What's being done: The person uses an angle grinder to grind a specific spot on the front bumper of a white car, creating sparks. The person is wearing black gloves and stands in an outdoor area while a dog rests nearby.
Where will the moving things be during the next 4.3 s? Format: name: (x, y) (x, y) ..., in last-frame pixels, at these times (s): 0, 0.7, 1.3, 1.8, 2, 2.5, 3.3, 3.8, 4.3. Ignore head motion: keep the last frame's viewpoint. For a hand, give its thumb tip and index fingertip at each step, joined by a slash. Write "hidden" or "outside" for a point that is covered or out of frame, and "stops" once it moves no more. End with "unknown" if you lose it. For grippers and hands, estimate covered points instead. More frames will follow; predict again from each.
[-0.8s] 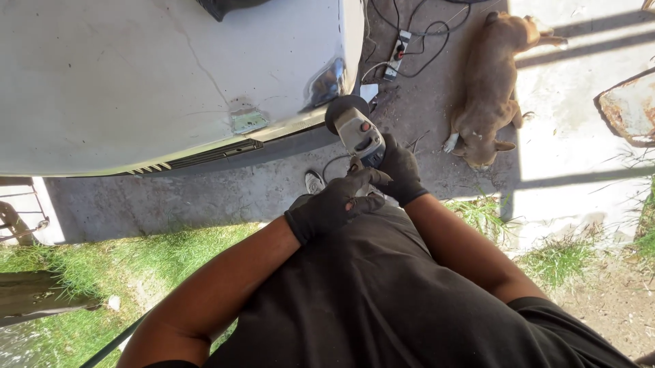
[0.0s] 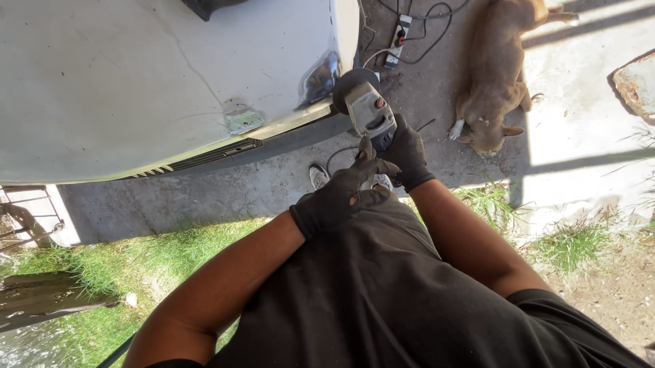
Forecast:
angle grinder: (370, 114) (370, 120) (371, 126) (376, 110) (373, 104) (363, 128) (366, 119) (381, 109) (409, 159)
left hand: (399, 191)/(406, 170) (392, 218)/(394, 165) (392, 193)/(402, 167) (404, 197)/(404, 157) (394, 182)/(404, 149) (396, 202)/(390, 158) (388, 198)/(395, 173) (393, 190)/(397, 169) (273, 227)/(282, 218)
right hand: (371, 149)/(390, 127) (356, 153)/(376, 137) (358, 161)/(377, 142) (370, 149)/(388, 126) (370, 144)/(387, 120) (362, 161)/(378, 138) (358, 154)/(379, 126) (384, 156)/(405, 140) (386, 184)/(395, 169)

